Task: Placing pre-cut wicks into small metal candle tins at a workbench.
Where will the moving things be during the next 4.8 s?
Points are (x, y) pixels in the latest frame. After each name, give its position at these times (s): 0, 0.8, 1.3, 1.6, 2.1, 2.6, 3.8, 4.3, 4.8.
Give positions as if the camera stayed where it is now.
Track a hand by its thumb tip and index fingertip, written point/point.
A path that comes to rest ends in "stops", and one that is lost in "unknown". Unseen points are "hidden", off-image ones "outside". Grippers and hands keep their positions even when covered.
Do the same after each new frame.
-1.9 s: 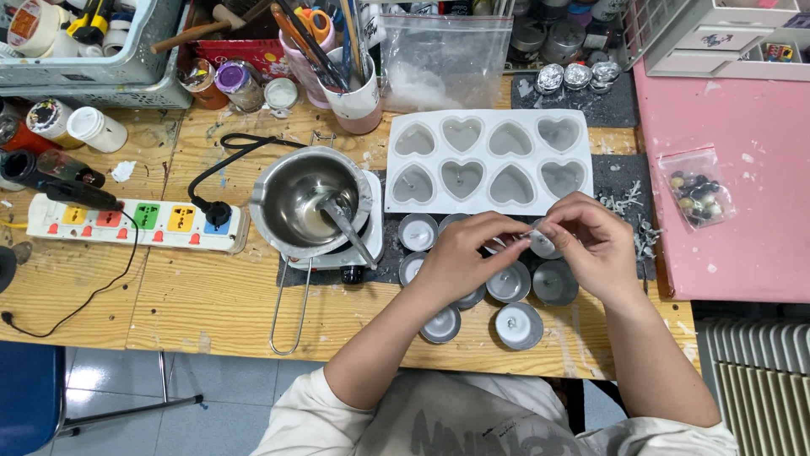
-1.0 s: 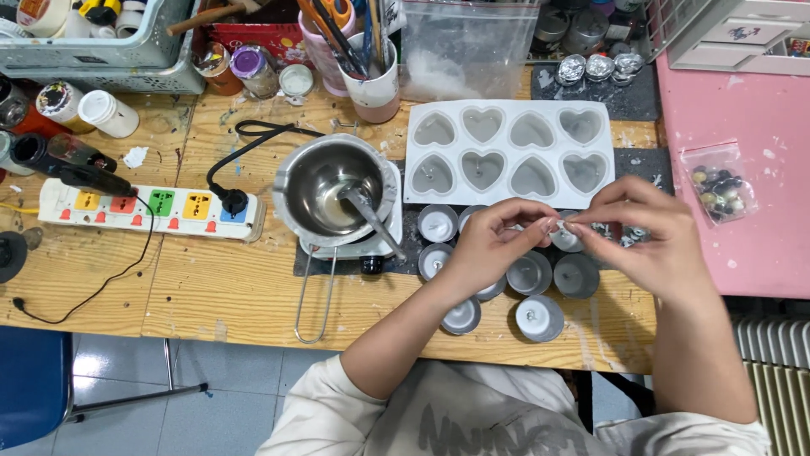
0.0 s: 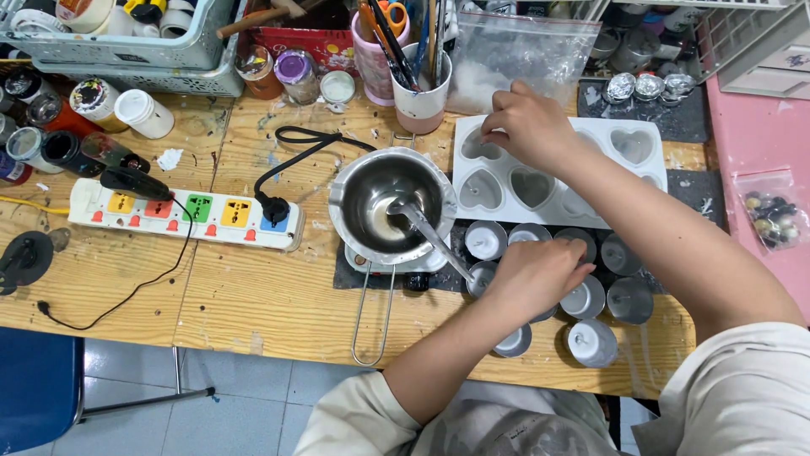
left hand: (591, 270)/(570, 264) (587, 277)/(570, 266) (589, 279)/(573, 265) (589, 279)/(573, 264) (589, 279)/(571, 266) (589, 279)/(572, 266) (646, 249)/(653, 242) (649, 254)/(645, 256) (650, 259)/(643, 257)
right hand: (489, 141)/(490, 135) (487, 147)/(484, 139) (486, 146)/(485, 138) (488, 143)/(485, 137) (486, 143)/(485, 138) (484, 141)/(485, 134) (670, 266)/(680, 251) (677, 264)/(684, 254) (684, 270)/(684, 261)

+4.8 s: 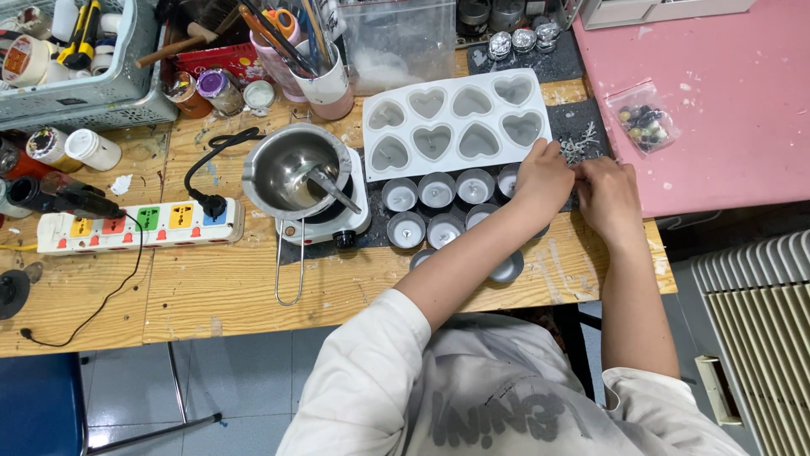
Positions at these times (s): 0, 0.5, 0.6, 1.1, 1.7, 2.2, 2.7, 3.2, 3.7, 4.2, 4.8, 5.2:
short white wick with metal tab: hidden hidden hidden (559, 185) (505, 199) (496, 171) (424, 109) (418, 105) (419, 104) (421, 104) (416, 112) (416, 112)
left hand: (556, 183)/(552, 184) (561, 177)/(558, 185) (564, 176)/(560, 185) (551, 194)/(546, 186) (495, 208)/(494, 200) (472, 192)/(478, 187) (462, 185)/(460, 180) (463, 186)/(462, 182) (465, 186)/(464, 182) (466, 185)/(464, 181) (468, 185)/(466, 182) (477, 193)/(476, 186)
right hand: (578, 183)/(575, 175) (575, 181)/(578, 171) (577, 183)/(578, 170) (568, 177)/(559, 173) (521, 196)/(520, 194) (511, 174)/(509, 167) (434, 104)/(434, 99) (427, 104)/(428, 103) (425, 106)/(428, 101) (427, 105)/(429, 101) (432, 88)/(442, 81) (549, 134)/(559, 122)

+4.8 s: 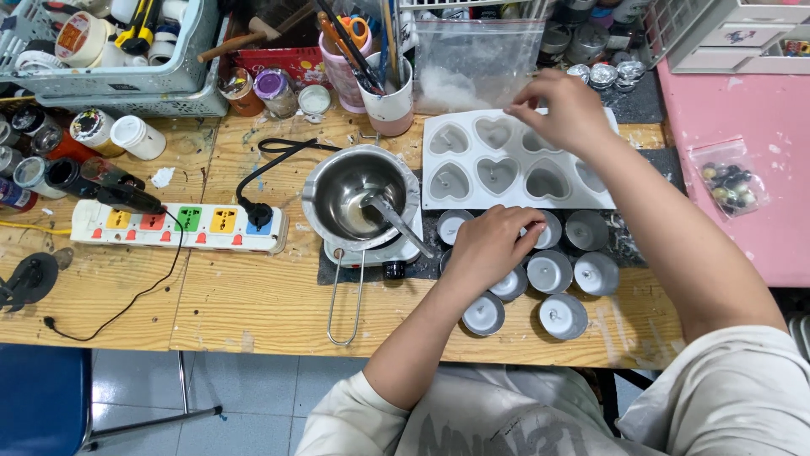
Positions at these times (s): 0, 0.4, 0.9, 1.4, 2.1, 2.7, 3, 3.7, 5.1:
short white wick with metal tab: hidden hidden hidden hidden (629, 245) (575, 241) (558, 239) (555, 240) (534, 184)
left hand: (544, 230)/(540, 225) (554, 240)/(553, 232) (602, 230)/(609, 230) (604, 224)/(601, 226) (622, 250)/(612, 238) (569, 253)/(577, 237) (549, 248)/(554, 234) (542, 250)/(551, 237) (517, 229)/(509, 211)
right hand: (509, 117)/(518, 111) (635, 185)/(647, 174) (626, 239)/(632, 230) (628, 242)/(637, 233) (633, 250)/(640, 235) (587, 240)/(589, 232) (566, 238)/(566, 235) (564, 242)/(563, 238) (541, 185)/(545, 178)

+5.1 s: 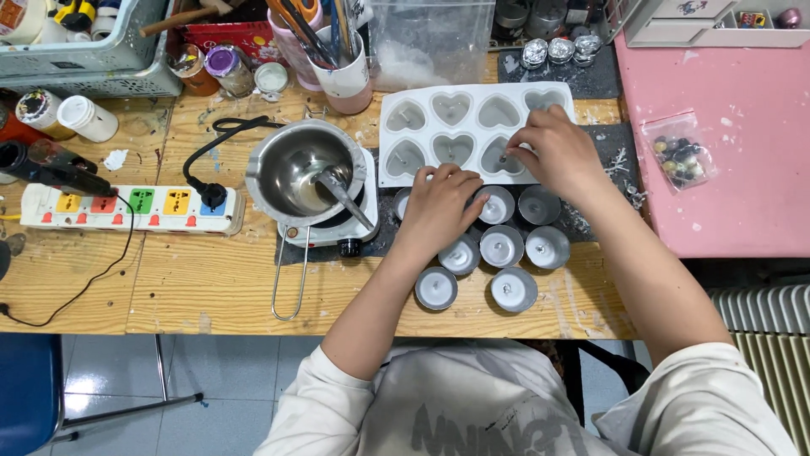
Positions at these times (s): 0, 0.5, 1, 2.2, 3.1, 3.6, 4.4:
left hand: (486, 200)/(478, 183) (483, 200)/(478, 186) (483, 198)/(478, 186) (482, 197)/(478, 187) (576, 228)/(572, 219) (578, 214)/(573, 213) (572, 215)/(569, 213)
right hand: (510, 156)/(514, 149) (503, 157)/(505, 149) (501, 153)/(505, 147) (506, 151)/(511, 142) (596, 210)/(602, 197) (606, 196)/(610, 181) (602, 200)/(606, 189)

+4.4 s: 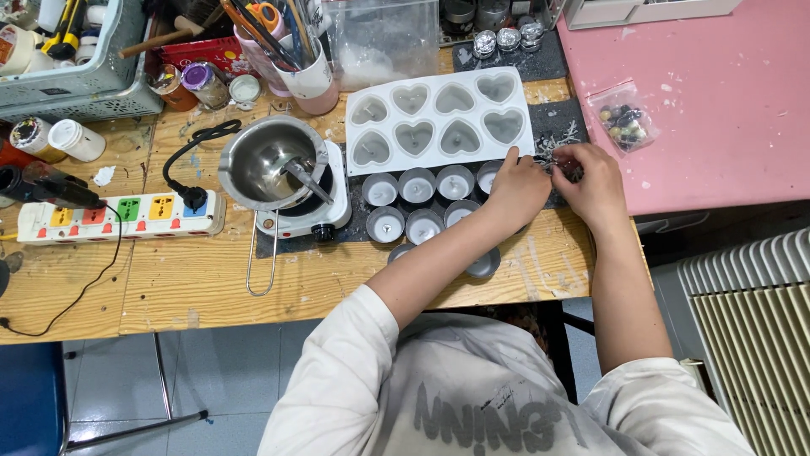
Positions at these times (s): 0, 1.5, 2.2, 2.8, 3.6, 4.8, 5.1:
short white wick with metal tab: (552, 161) (461, 162) (460, 171) (465, 172) (464, 170) (454, 103) (454, 102)
left hand: (533, 189)/(531, 188) (453, 170)/(454, 155) (451, 178)/(452, 169) (459, 182)/(456, 171) (456, 181)/(455, 165) (441, 180)/(434, 176) (439, 180)/(434, 175)
right hand: (555, 170)/(557, 159) (471, 180)/(468, 168) (472, 184)/(468, 171) (474, 175)/(472, 162) (475, 174)/(475, 169) (459, 106)/(457, 100) (460, 104)/(458, 100)

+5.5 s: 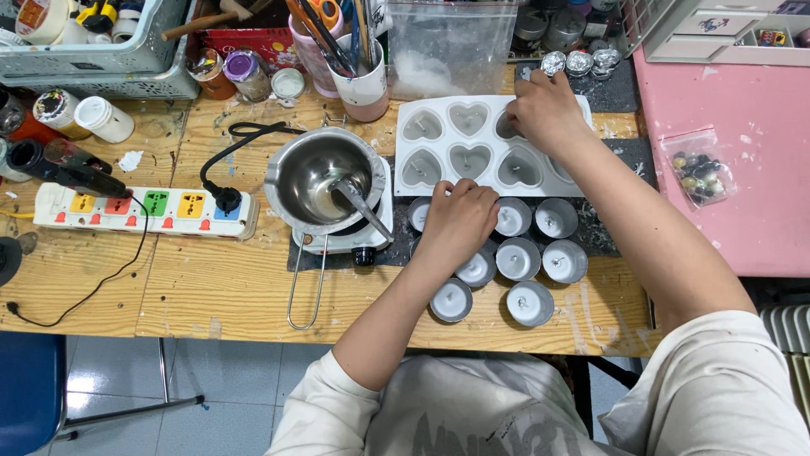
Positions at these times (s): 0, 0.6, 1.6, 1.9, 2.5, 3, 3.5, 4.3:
left hand: (496, 210)/(491, 203) (495, 209)/(491, 203) (497, 210)/(491, 202) (496, 209)/(494, 197) (580, 235)/(586, 225) (592, 223)/(585, 229) (587, 225)/(579, 230) (579, 218)/(573, 224)
right hand: (518, 123)/(518, 118) (520, 118)/(524, 121) (524, 114)/(527, 118) (566, 125)/(566, 118) (608, 230)/(615, 215) (616, 226)/(617, 220) (617, 231)/(615, 223) (611, 231)/(616, 223)

